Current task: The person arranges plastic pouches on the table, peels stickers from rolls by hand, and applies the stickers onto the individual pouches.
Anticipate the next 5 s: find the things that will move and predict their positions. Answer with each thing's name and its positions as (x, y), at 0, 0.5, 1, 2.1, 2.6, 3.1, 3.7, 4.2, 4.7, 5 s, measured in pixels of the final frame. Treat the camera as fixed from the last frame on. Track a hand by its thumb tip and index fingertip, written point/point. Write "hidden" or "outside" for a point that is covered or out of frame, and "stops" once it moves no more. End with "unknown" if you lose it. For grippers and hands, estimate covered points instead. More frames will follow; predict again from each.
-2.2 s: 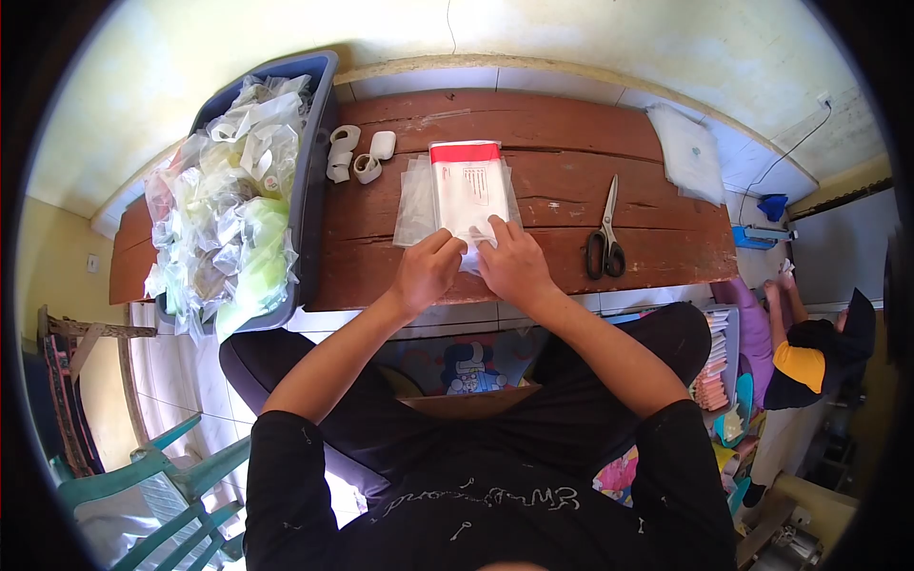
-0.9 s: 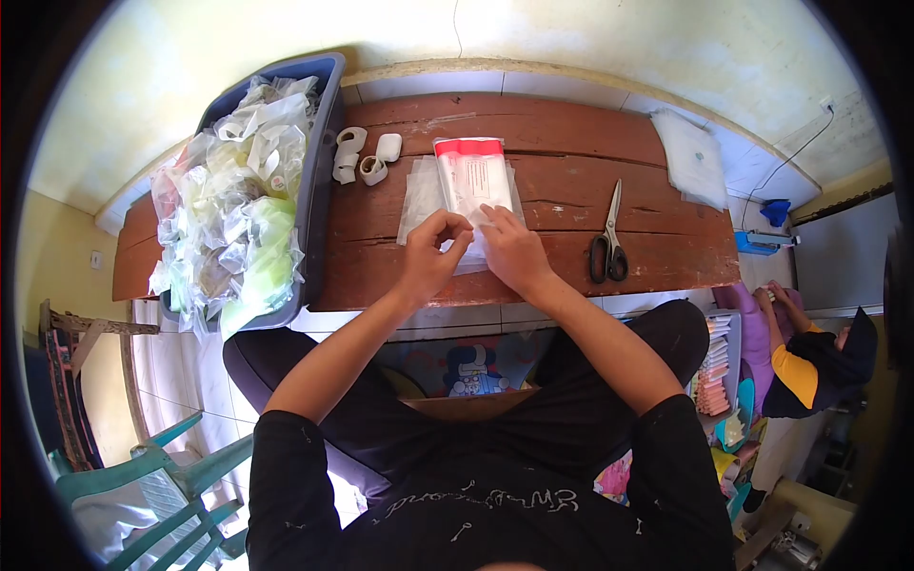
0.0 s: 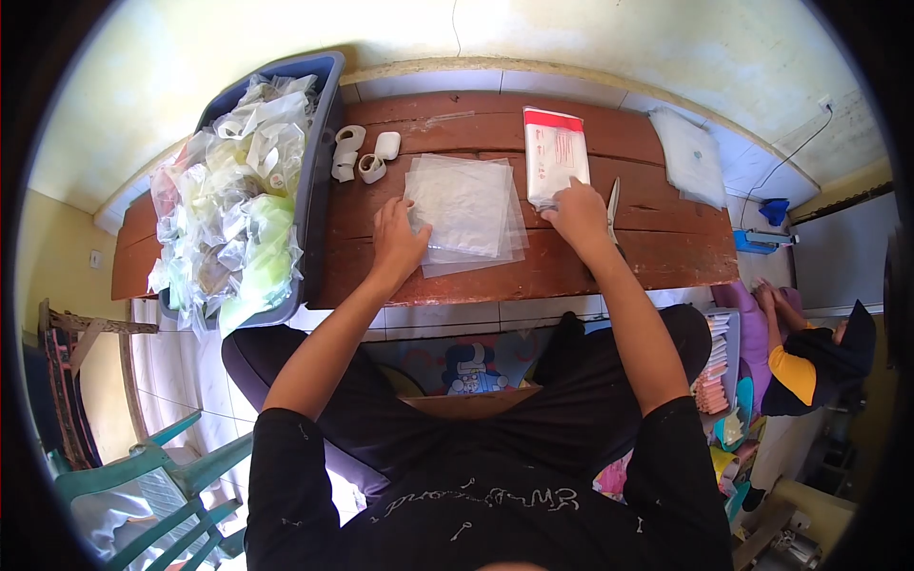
stack of clear plastic pouches: (463, 211) (463, 216) (463, 215) (460, 202) (438, 215) (443, 211) (438, 212) (420, 201) stops
white sticker roll: (371, 168) (371, 168) (371, 168) (371, 168) (371, 168) (371, 168) (371, 168) (371, 168) (372, 166) (385, 157)
left hand: (424, 226)/(409, 201) (426, 220)/(412, 209) (426, 218)/(426, 223) (429, 216)/(435, 203) (408, 228)/(400, 212) (409, 221)/(404, 206) (397, 206)/(383, 187) (372, 186)/(357, 171) (371, 186)/(360, 171) (368, 169)/(366, 166)
right hand: (552, 213)/(561, 204) (498, 216)/(515, 193) (500, 217)/(512, 194) (490, 203)/(515, 181) (474, 216)/(489, 191) (480, 210)/(497, 188) (477, 200)/(484, 194) (401, 172)/(399, 162) (378, 177)/(373, 166) (392, 174)/(390, 155)

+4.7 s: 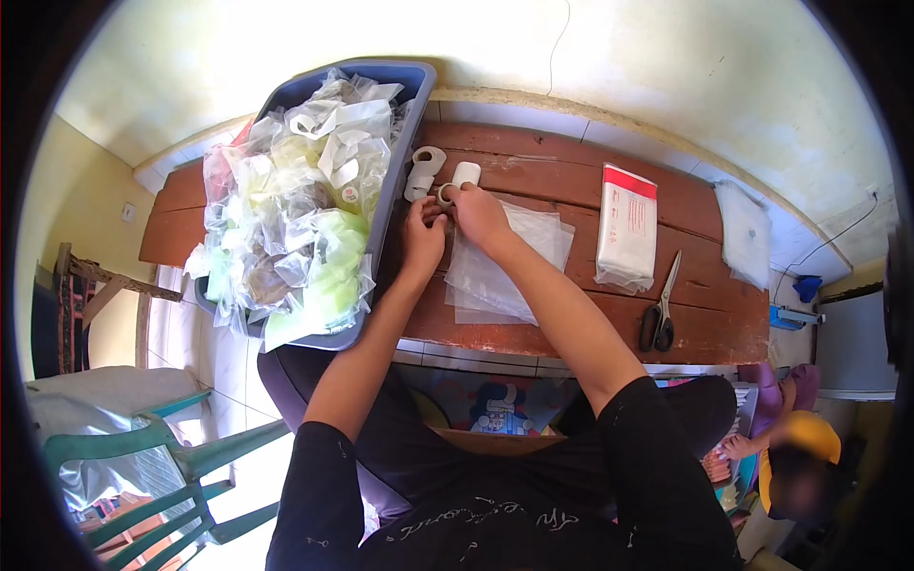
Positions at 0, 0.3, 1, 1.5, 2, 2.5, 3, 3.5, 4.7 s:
white sticker roll: (448, 196) (472, 195) (526, 271) (531, 285) (516, 292) (526, 296) (530, 294) (524, 295) (518, 298)
left hand: (445, 217)/(435, 198) (452, 204)/(448, 198) (526, 282)/(526, 247) (538, 302)/(537, 270) (523, 297)/(525, 271) (523, 285)/(541, 291) (526, 282)/(542, 290) (522, 274)/(530, 279) (510, 274)/(506, 277)
right hand: (453, 209)/(450, 196) (477, 216)/(478, 196) (546, 306)/(546, 288) (540, 284)/(543, 273) (552, 265)/(552, 269) (560, 270)/(555, 255) (531, 313)/(532, 277) (545, 301)/(548, 291) (534, 312)/(531, 288)

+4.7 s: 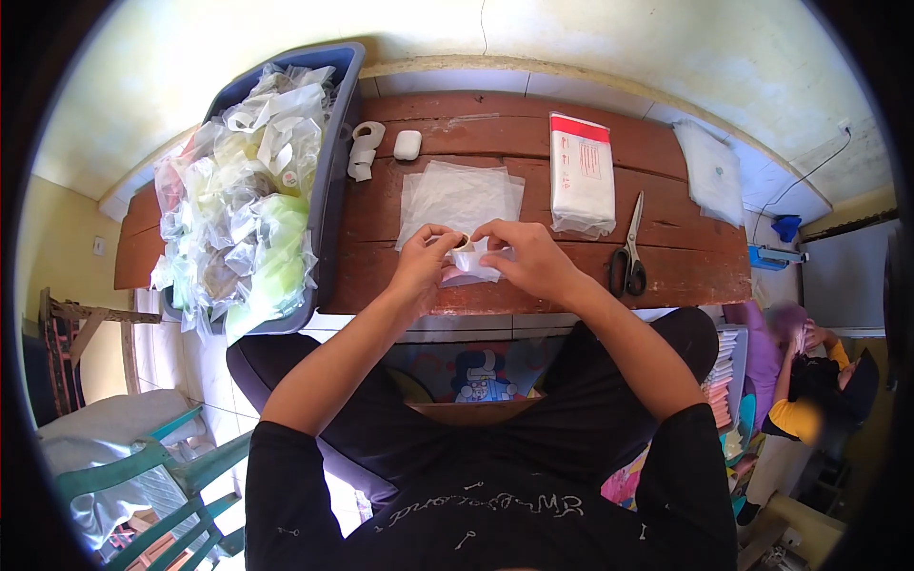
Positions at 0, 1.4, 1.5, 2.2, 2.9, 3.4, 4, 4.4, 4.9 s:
white sticker roll: (466, 253) (474, 240) (474, 240) (452, 246) (397, 230) (363, 220) stops
small round sticker: hidden hidden hidden (462, 253) (495, 200) (469, 218) (475, 231) (477, 250) (498, 228)
left hand: (457, 231)/(454, 235) (477, 239)/(485, 224) (476, 236)/(484, 222) (447, 227)/(447, 231) (412, 196)/(406, 192) (465, 228)/(464, 226) (467, 238)/(462, 235) (469, 254)/(463, 250) (448, 243)/(450, 222)
right hand: (484, 265)/(477, 240) (497, 234)/(503, 223) (494, 236)/(499, 228) (474, 261)/(477, 254) (509, 206)/(504, 207) (482, 227)/(479, 225) (487, 228)/(484, 229) (485, 252)/(486, 245) (503, 232)/(506, 230)

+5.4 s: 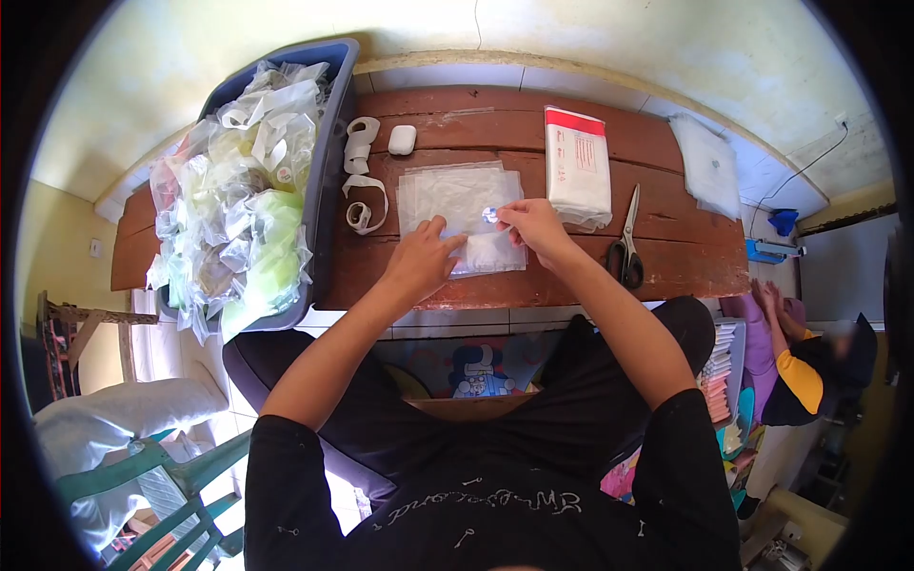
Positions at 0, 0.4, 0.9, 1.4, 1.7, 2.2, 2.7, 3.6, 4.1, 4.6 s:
small round sticker: (490, 214) (471, 216) (469, 220) (469, 220) (468, 221) (468, 221) (469, 218) (503, 159) (492, 144) (479, 124)
single clear plastic pouch: (466, 234) (462, 235) (462, 235) (462, 235) (462, 235) (462, 235) (466, 221) (498, 154) (486, 143) (474, 124)
left hand: (453, 262)/(463, 239) (454, 252)/(456, 225) (457, 251)/(462, 219) (457, 251)/(463, 222) (456, 250)/(462, 221) (455, 254)/(455, 222) (457, 257)/(455, 225) (452, 248)/(449, 220) (453, 256)/(454, 227) (455, 255)/(454, 227)
right hand: (499, 212)/(496, 218) (478, 213)/(476, 221) (476, 216)/(475, 226) (477, 215)/(476, 227) (491, 209)/(486, 215) (496, 222)/(508, 204) (505, 226)/(519, 192) (543, 153)/(542, 144) (531, 138)/(533, 129) (512, 138)/(510, 117)

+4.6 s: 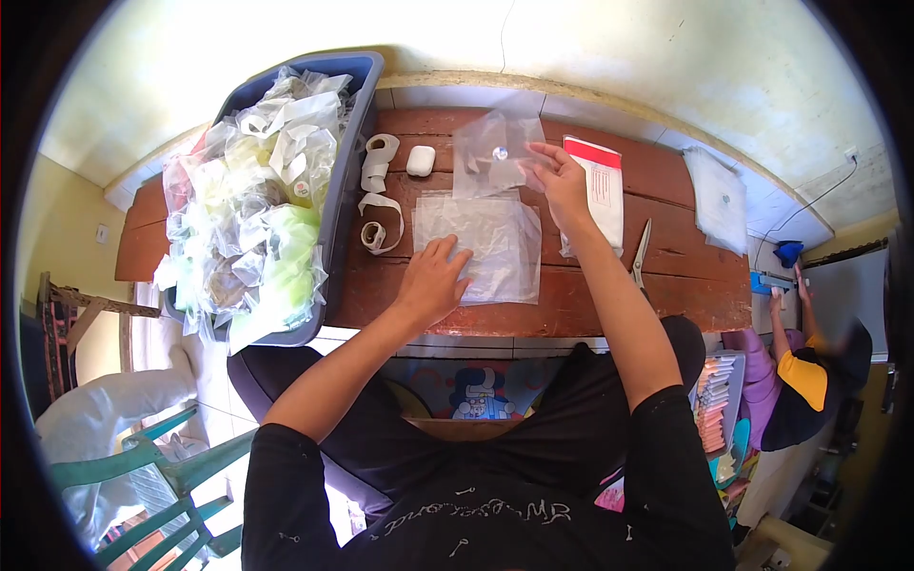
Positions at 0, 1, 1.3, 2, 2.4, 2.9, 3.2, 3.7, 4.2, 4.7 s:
small round sticker: (500, 153) (498, 156) (498, 156) (501, 154) (482, 200) (482, 249) (493, 258) (488, 257) (506, 251) (514, 256)
single clear plastic pouch: (496, 153) (495, 156) (496, 156) (498, 157) (478, 212) (483, 263) (490, 253) (484, 259) (492, 268) (486, 294)
left hand: (468, 282)/(469, 254) (468, 282)/(469, 254) (468, 282)/(469, 254) (469, 276)/(469, 250) (440, 224)/(481, 239) (469, 257)/(471, 245) (485, 264)/(481, 244) (488, 262)/(478, 229) (485, 267)/(481, 234) (472, 278)/(471, 252)
right hand: (532, 169)/(531, 147) (533, 185)/(538, 153) (531, 183)/(536, 160) (533, 181)/(537, 161) (533, 229)/(532, 199) (521, 304)/(510, 285) (501, 269)/(502, 256) (501, 262)/(500, 258) (510, 251)/(509, 255) (527, 249)/(521, 246)

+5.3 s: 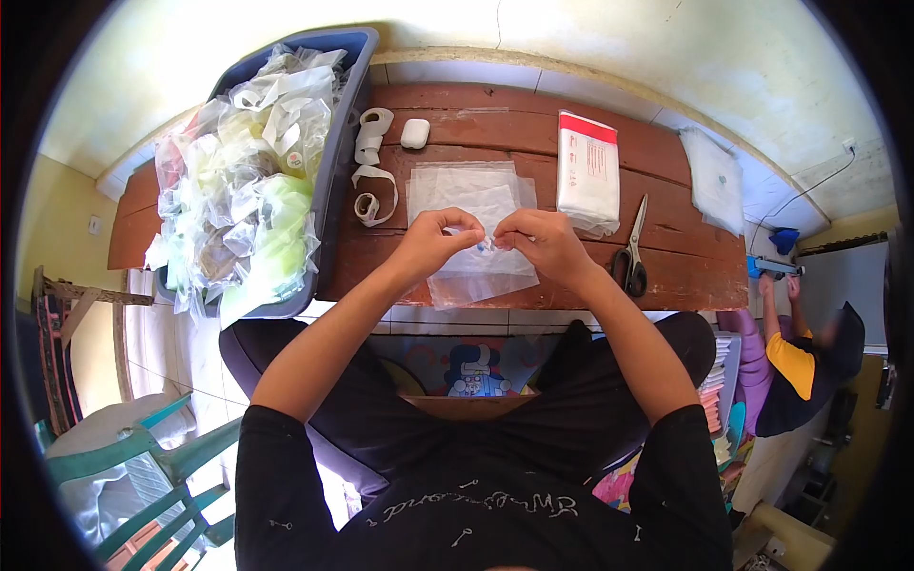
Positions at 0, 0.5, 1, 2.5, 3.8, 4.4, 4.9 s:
small round sticker: (486, 244) (480, 227) (488, 215) (506, 215) (488, 240) stops
left hand: (480, 236)/(481, 236) (471, 221)/(475, 224) (469, 219)/(479, 217) (429, 212)/(423, 187) (438, 212)/(434, 185) (468, 258)/(491, 245) (460, 241)/(462, 225)
right hand: (503, 236)/(500, 235) (491, 234)/(488, 231) (498, 213)/(493, 216) (513, 218)/(509, 210) (497, 239)/(496, 237) (496, 237)/(498, 238) (512, 234)/(529, 228)

